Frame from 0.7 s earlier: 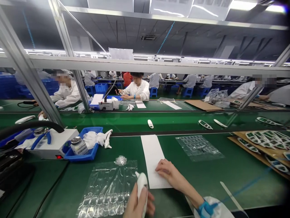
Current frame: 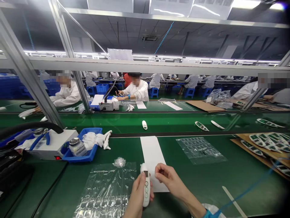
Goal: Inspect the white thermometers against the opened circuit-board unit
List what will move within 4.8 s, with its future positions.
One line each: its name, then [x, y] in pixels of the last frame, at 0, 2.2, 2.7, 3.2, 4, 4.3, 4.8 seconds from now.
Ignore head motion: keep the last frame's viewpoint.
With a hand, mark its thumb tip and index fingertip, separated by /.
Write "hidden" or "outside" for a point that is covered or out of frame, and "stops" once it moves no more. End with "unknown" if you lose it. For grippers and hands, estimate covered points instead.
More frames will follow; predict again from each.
white ear thermometer: [145, 185] [76, 130] stops
white thermometer body with green circuit board: [145, 125] [122, 125] [176, 123] [137, 155] outside outside outside
white thermometer front cover: [201, 126] [201, 126] [164, 118] [123, 133] outside outside outside
right hand: [154, 172]/[157, 176] [126, 127]/[128, 125] [174, 126]/[176, 125] [145, 147]/[146, 150] outside/[108, 213] outside [121, 167]/[120, 170]

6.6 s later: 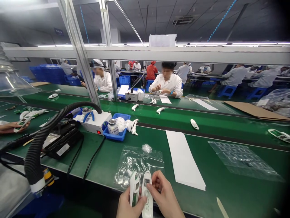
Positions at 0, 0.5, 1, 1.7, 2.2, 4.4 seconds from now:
white thermometer body with green circuit board: [135, 189] [94, 195] outside outside outside [170, 177]
white thermometer front cover: [147, 194] [112, 194] [38, 217] [41, 217] [79, 215] hidden
left hand: [146, 196]/[142, 195] [100, 194]/[103, 195] outside outside outside/[68, 206] [177, 180]/[176, 178]
right hand: [149, 182]/[154, 185] [107, 187]/[106, 193] [41, 197]/outside [43, 199]/outside [85, 198]/outside [185, 165]/[180, 165]

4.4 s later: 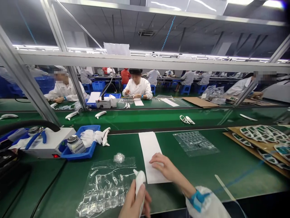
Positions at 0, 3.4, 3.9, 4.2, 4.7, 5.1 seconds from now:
white thermometer body with green circuit board: [140, 183] [119, 113] stops
white thermometer body with green circuit board: [184, 119] [156, 119] [152, 126] [139, 174] outside outside
white thermometer front cover: [190, 120] [161, 118] [155, 121] [130, 164] [120, 206] outside
right hand: [152, 165]/[148, 166] [159, 121]/[160, 120] [157, 128]/[154, 125] [146, 175]/[135, 173] [136, 192]/[130, 186] [125, 215]/outside

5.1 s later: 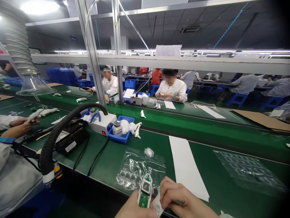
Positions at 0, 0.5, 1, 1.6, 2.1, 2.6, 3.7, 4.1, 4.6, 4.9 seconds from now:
white thermometer body with green circuit board: [145, 193] [145, 200] [130, 193] [123, 192] [126, 193] [126, 196] hidden outside outside [41, 213]
white thermometer front cover: [158, 205] [161, 213] [141, 193] [134, 192] [137, 191] [139, 193] [105, 196] [42, 206] [45, 205] [53, 205]
left hand: [159, 214]/[156, 205] outside/[155, 212] [145, 199]/[139, 198] [134, 194]/[131, 191] [137, 192]/[133, 191] [138, 195]/[134, 192] unknown
right hand: [166, 200]/outside [152, 188]/[153, 192] [150, 158]/[152, 162] [152, 176]/[153, 181] [156, 178]/[155, 186] [145, 175]/[146, 183] [102, 190]/[104, 194] [46, 188]/[42, 208] [49, 188]/[46, 209] [55, 190]/[53, 212]

